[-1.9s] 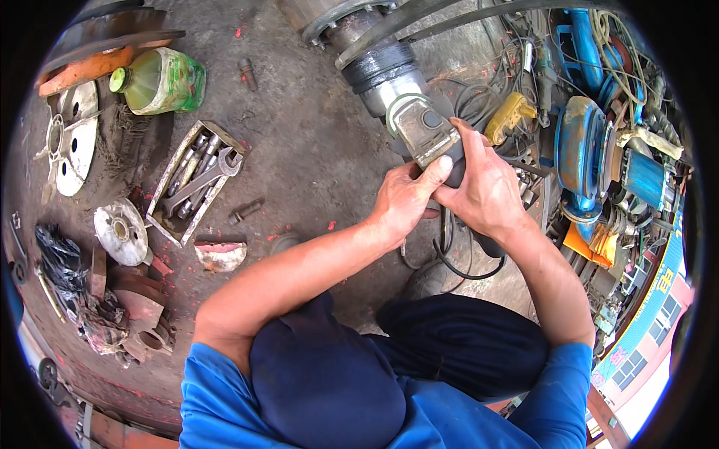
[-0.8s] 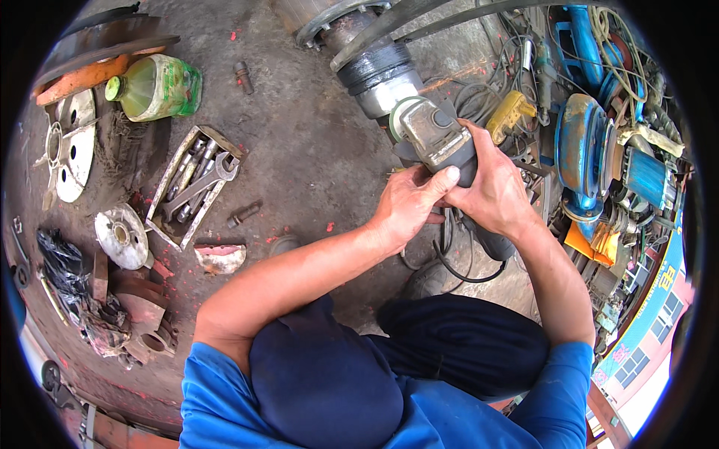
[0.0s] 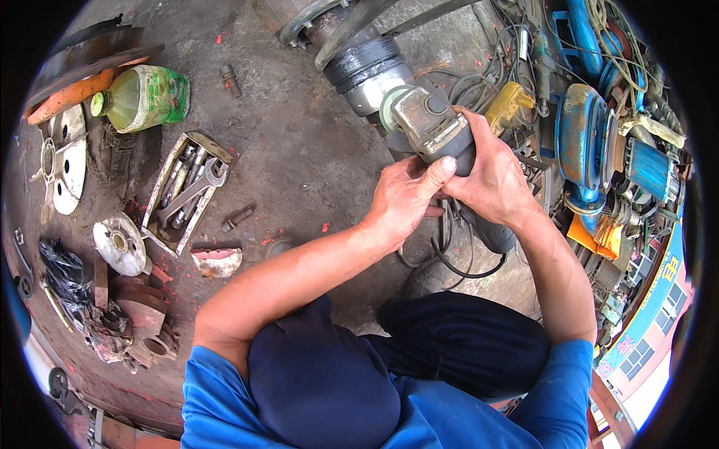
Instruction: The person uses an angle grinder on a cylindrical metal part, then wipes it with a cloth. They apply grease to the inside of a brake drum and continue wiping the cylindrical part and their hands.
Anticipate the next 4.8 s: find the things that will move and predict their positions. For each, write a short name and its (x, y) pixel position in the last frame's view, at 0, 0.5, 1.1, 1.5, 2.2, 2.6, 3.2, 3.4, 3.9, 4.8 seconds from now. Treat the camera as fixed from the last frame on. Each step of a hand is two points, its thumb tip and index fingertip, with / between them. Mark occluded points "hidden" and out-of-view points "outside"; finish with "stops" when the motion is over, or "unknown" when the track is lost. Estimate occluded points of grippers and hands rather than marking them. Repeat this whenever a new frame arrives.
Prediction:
angle grinder: (452, 149) (458, 152) (465, 151) (468, 145) (464, 131) (471, 129) (476, 128) (479, 138) (469, 127) (464, 131)
left hand: (451, 158)/(448, 165) (452, 159)/(451, 170) (460, 155)/(458, 171) (463, 151)/(460, 167) (455, 135)/(455, 151) (465, 135)/(462, 148) (477, 143)/(470, 148) (479, 151)/(471, 156) (471, 137)/(466, 149) (456, 136)/(458, 152)
right hand: (442, 175)/(458, 112) (448, 176)/(463, 117) (454, 172)/(468, 116) (457, 164)/(471, 111) (453, 150)/(463, 99) (462, 148)/(466, 102) (471, 145)/(470, 106) (475, 152)/(471, 111) (462, 143)/(465, 101) (453, 149)/(466, 99)

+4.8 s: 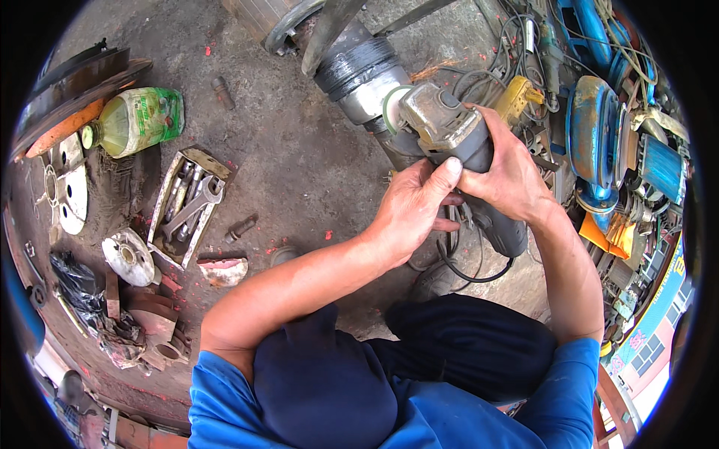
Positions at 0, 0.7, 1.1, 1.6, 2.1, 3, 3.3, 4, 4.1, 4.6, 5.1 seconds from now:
angle grinder: (465, 147) (462, 167) (449, 162) (441, 179) (421, 179) (402, 190) (396, 197) (382, 197) (384, 203) (396, 192) (402, 199)
left hand: (454, 157)/(459, 168) (454, 175)/(456, 182) (442, 172)/(447, 176) (437, 184)/(441, 186) (417, 183)/(431, 184) (387, 196)/(414, 189) (384, 198)/(411, 198) (361, 197)/(396, 192) (369, 200)/(399, 195) (384, 196)/(408, 188) (389, 202)/(409, 191)
right hand: (452, 168)/(468, 110) (447, 194)/(469, 128) (433, 190)/(458, 120) (437, 206)/(452, 135) (420, 205)/(437, 136) (394, 222)/(415, 145) (394, 225)/(410, 152) (380, 227)/(382, 150) (385, 235)/(389, 161) (388, 223)/(404, 145) (395, 230)/(411, 153)

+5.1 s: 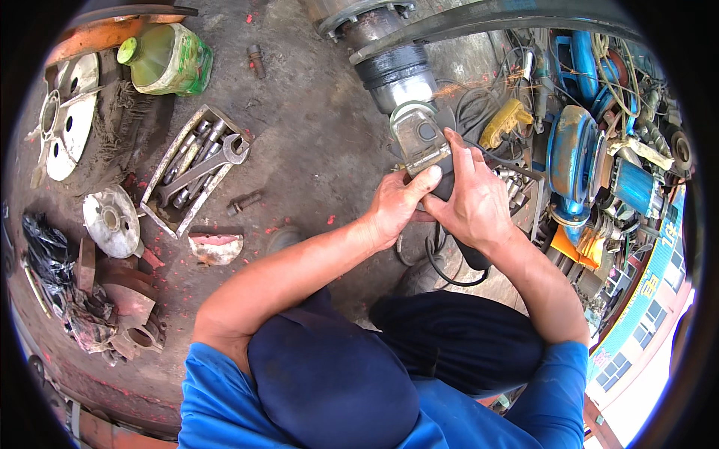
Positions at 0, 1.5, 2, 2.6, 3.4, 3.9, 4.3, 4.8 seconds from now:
angle grinder: (439, 168) (456, 169) (458, 165) (464, 157) (473, 151) (485, 154) (492, 149) (490, 140)
left hand: (434, 167)/(437, 168) (454, 166)/(449, 173) (454, 161)/(452, 168) (462, 157)/(458, 163) (463, 151)/(465, 164) (480, 157)/(473, 166) (490, 154)/(479, 163) (489, 148)/(479, 155)
right hand: (431, 195)/(454, 130) (447, 187)/(470, 129) (447, 182)/(471, 123) (456, 179)/(476, 120) (463, 173)/(482, 117) (478, 171)/(489, 122) (485, 166)/(492, 118) (486, 157)/(486, 111)

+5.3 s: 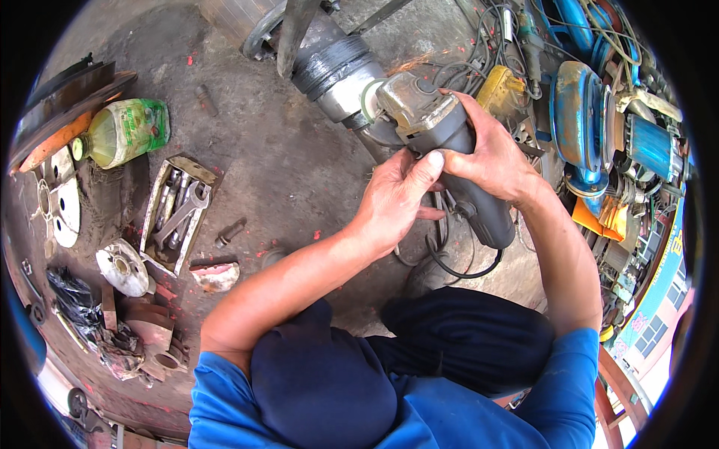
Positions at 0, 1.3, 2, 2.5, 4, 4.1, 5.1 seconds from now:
angle grinder: (446, 136) (528, 191) (596, 257) (552, 263) hidden hidden hidden
left hand: (438, 153)/(442, 152) (540, 238)/(524, 196) (571, 315)/(599, 301) (440, 280)/(434, 260) (423, 268)/(415, 252) (423, 270)/(415, 254) (416, 256)/(410, 245)
right hand: (443, 158)/(440, 99) (551, 203)/(538, 160) (616, 244)/(604, 229) (568, 257)/(572, 259) (352, 119)/(414, 74) (350, 118)/(413, 75) (362, 83)/(387, 69)

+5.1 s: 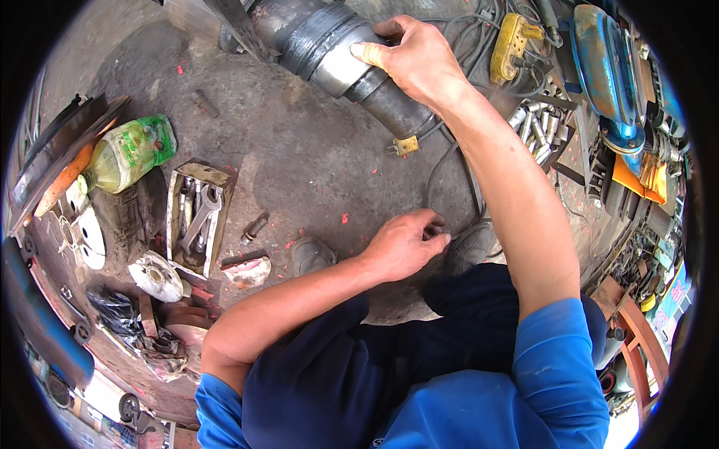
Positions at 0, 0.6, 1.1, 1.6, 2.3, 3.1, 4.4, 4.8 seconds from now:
stained cloth rag: (164, 359) (164, 359) (164, 359) (164, 359) (164, 359) (158, 358) (496, 153) (408, 159)
red and white grease container scrap: (247, 271) (247, 271) (247, 271) (247, 271) (272, 282) (263, 252) stops
left hand: (447, 239)/(440, 226) (449, 238)/(441, 225) (405, 246)/(399, 230) (274, 305)/(266, 295) (249, 341)/(236, 334) (161, 387)/(155, 392) (543, 259)/(554, 183) (520, 154)/(505, 140)
right hand: (353, 51)/(383, 33) (346, 75)/(394, 33) (421, 42)/(418, 38) (321, 257)/(315, 251) (419, 344)/(404, 350) (489, 277)/(495, 269) (634, 191)/(620, 192) (517, 248)/(561, 136)

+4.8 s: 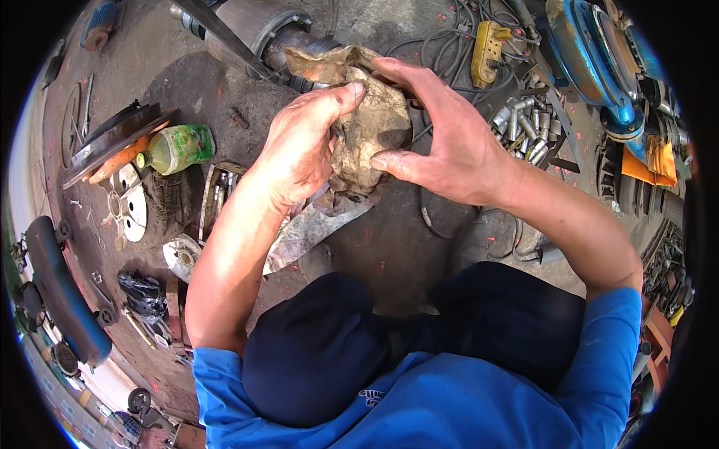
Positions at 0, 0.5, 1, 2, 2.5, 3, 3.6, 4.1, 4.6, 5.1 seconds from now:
stained cloth rag: (362, 135) (382, 161) (376, 173) (399, 125) (404, 112) (408, 121) (397, 112) (352, 154) (170, 371) (148, 353)
left hand: (350, 83)/(373, 88) (346, 209)/(332, 171) (336, 218)/(331, 208) (315, 149)/(319, 125) (302, 149)/(307, 127) (301, 149)/(304, 130) (295, 173)/(299, 154) (208, 250)/(200, 207) (121, 429)/(95, 402) (100, 379)/(93, 361)
right hand: (386, 144)/(383, 67) (449, 98)/(447, 86) (492, 141)/(493, 112) (339, 40)/(353, 51) (303, 103)/(296, 79) (329, 63)/(328, 54) (301, 115)/(285, 99) (283, 145)/(271, 138) (83, 427)/(76, 400) (37, 331)/(43, 312)

